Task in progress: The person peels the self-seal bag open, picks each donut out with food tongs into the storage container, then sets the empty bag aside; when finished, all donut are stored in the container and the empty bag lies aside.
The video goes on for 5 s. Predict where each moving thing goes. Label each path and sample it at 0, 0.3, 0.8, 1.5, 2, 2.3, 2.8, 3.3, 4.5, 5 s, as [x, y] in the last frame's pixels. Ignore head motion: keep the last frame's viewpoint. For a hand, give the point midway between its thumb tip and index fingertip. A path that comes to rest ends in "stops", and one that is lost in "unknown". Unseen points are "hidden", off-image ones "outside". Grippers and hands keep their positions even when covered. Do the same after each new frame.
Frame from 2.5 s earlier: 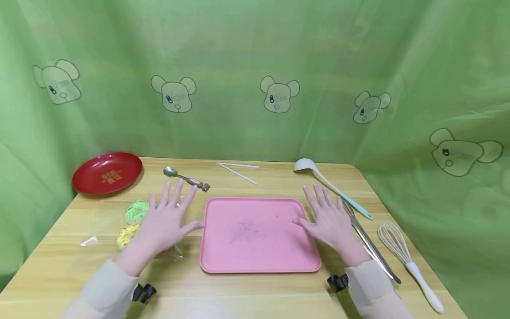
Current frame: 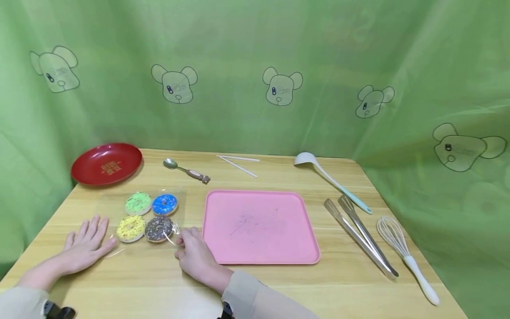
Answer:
right hand: [190, 249] [191, 246] [199, 242] [200, 245] [187, 231] [192, 236] [197, 228] [203, 231] [207, 228] [195, 210]

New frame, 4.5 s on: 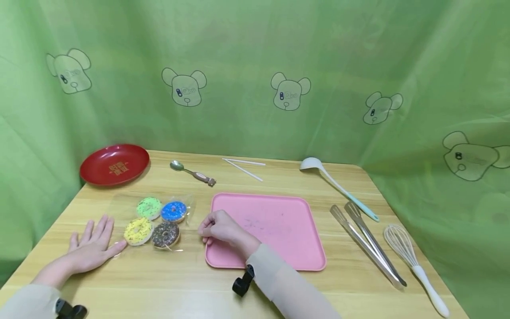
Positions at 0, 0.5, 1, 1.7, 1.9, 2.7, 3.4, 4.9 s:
right hand: [213, 230] [201, 213] [212, 214] [213, 209] [203, 206] [212, 204] [215, 204] [330, 220]

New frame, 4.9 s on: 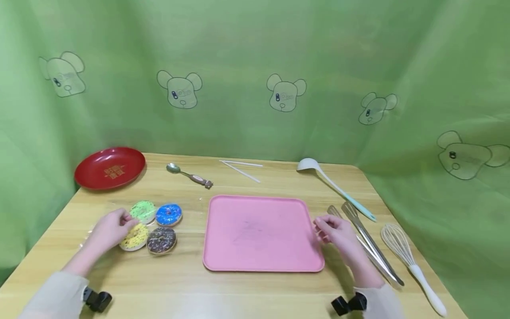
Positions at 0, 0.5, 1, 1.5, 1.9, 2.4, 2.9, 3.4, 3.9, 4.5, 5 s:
metal food tongs: [367, 242] [367, 242] [367, 242] [366, 243] [365, 239] [347, 223] [341, 220] [331, 218] [295, 214] [243, 222] [225, 224]
right hand: [326, 220] [375, 239] [390, 237] [378, 240] [377, 240] [362, 229] [357, 226] [348, 224] [313, 220] [263, 225] [243, 228]

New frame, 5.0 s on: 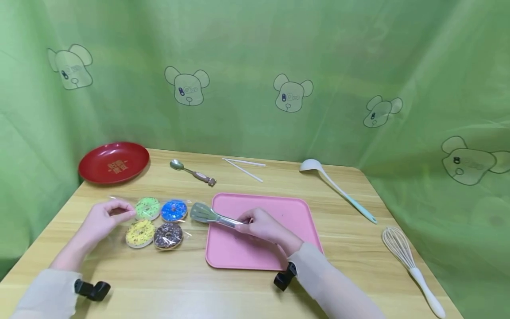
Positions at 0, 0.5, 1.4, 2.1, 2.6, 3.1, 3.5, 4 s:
metal food tongs: [229, 222] [219, 217] [206, 217] [217, 221] [235, 224] [262, 231] [292, 230] [321, 232]
blue frosted donut: [175, 210] [175, 210] [169, 208] [178, 213] [196, 212] [223, 217] [255, 210] [286, 207]
right hand: [247, 226] [235, 222] [224, 219] [235, 222] [256, 224] [282, 232] [311, 232] [339, 234]

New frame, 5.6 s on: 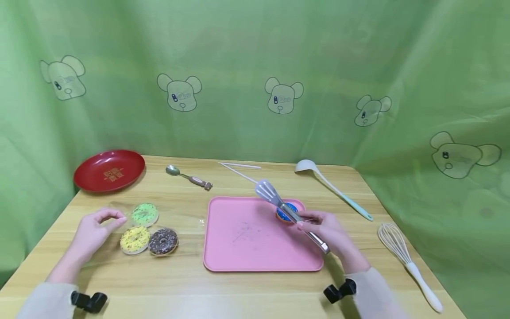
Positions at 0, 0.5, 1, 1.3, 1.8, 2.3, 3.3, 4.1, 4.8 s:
metal food tongs: [291, 214] [257, 218] [233, 230] [221, 233] [209, 234] [200, 236] [223, 227] [268, 230] [310, 247]
chocolate sprinkled donut: [163, 242] [163, 242] [163, 242] [163, 242] [163, 242] [158, 244] [182, 226] [229, 222] [269, 234]
right hand: [309, 219] [276, 222] [252, 230] [239, 233] [229, 235] [223, 237] [244, 228] [288, 232] [329, 248]

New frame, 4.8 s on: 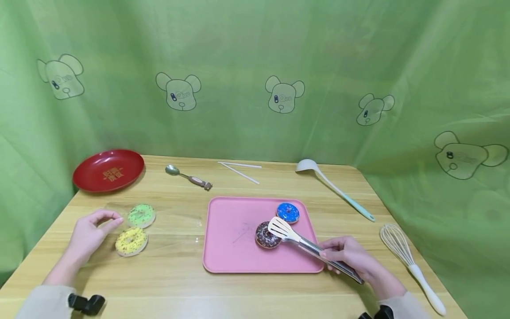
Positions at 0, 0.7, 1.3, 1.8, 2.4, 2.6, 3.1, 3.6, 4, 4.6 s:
metal food tongs: [311, 248] [333, 254] [305, 237] [249, 230] [212, 233] [202, 230] [185, 223] [178, 223] [185, 225] [209, 228]
chocolate sprinkled donut: [269, 235] [278, 240] stops
green frosted donut: [142, 215] [142, 215] [142, 215] [142, 215] [142, 215] [142, 215] [142, 215] [138, 215] [143, 214] [166, 212]
right hand: [330, 250] [351, 254] [323, 240] [268, 233] [233, 235] [222, 231] [204, 226] [197, 227] [206, 226] [229, 231]

